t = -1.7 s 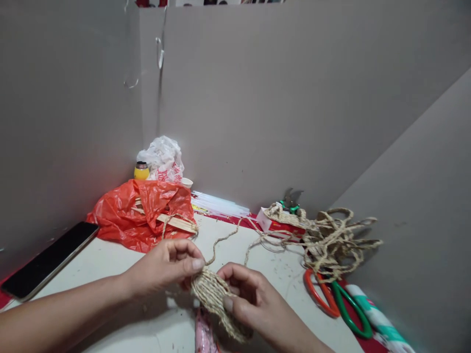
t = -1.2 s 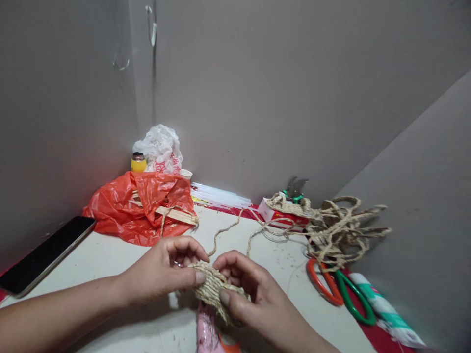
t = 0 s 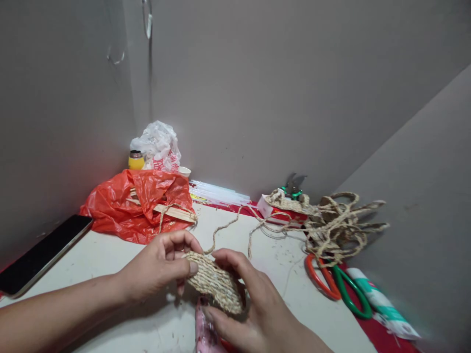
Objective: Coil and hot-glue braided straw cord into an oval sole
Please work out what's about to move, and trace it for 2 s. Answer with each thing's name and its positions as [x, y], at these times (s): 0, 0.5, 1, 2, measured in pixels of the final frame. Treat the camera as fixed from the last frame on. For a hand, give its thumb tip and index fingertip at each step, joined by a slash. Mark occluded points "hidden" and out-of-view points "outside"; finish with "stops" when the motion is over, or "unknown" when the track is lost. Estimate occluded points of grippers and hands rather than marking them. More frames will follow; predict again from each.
coiled oval straw cord sole: [214, 281] [213, 281] [213, 280] [206, 266]
left hand: [199, 269]/[198, 257] [194, 271]/[198, 258] [204, 272]/[205, 254] [206, 273]/[209, 265]
right hand: [214, 304]/[212, 259] [215, 294]/[212, 263] [219, 294]/[213, 267] [212, 284]/[209, 256]

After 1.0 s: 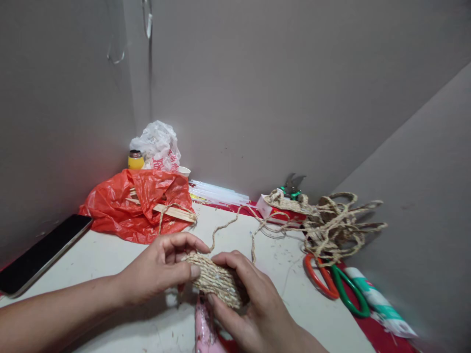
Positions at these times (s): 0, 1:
coiled oval straw cord sole: [213, 279] [205, 266]
left hand: [204, 271]/[205, 254] [206, 272]/[209, 264]
right hand: [218, 293]/[213, 266] [211, 283]/[209, 255]

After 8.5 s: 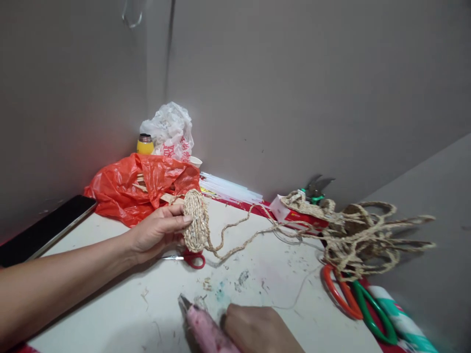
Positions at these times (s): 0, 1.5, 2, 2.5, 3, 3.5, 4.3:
coiled oval straw cord sole: [195, 221] [221, 281] [221, 282] [219, 286] [215, 286] [215, 295] [216, 299]
pink hot glue gun: [211, 336] outside stops
left hand: [196, 221]/[204, 216] [224, 290]/[225, 284] [225, 287]/[228, 281] [228, 297]/[232, 287] [226, 298]/[228, 289] [232, 308]/[236, 306] [230, 310]/[239, 312]
right hand: [211, 332]/[226, 349] [236, 288]/[238, 317] [235, 286]/[238, 317] [231, 286]/[235, 315] [227, 285]/[235, 312] [229, 295]/[231, 301] [230, 293]/[234, 297]

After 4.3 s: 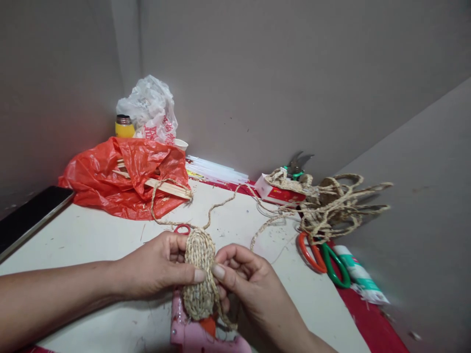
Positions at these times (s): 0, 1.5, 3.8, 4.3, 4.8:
coiled oval straw cord sole: [199, 274] [197, 274] [201, 254] [197, 268] [215, 243]
left hand: [211, 282]/[221, 282] [214, 280]/[223, 280] [194, 269]/[207, 231] [186, 289]/[205, 240] [192, 253]/[208, 217]
right hand: [212, 267]/[217, 269] [206, 276]/[210, 277] [221, 281]/[215, 258] [224, 305]/[213, 268] [237, 270]/[229, 251]

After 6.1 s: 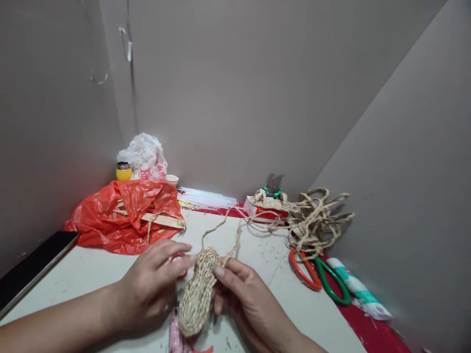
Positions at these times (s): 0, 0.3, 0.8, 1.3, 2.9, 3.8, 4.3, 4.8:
coiled oval straw cord sole: [198, 292] [193, 285] [202, 270] hidden [165, 251] [157, 231] stops
pink hot glue gun: [177, 340] [177, 340] [177, 340] [177, 340] [177, 340] [177, 340] outside [300, 314]
left hand: [175, 283]/[195, 262] [191, 276]/[196, 258] [181, 254]/[183, 243] [162, 250]/[172, 230] [169, 256]/[173, 255] [163, 228]/[170, 226] unknown
right hand: [211, 268]/[207, 278] [204, 274]/[203, 282] [213, 260]/[215, 271] unknown

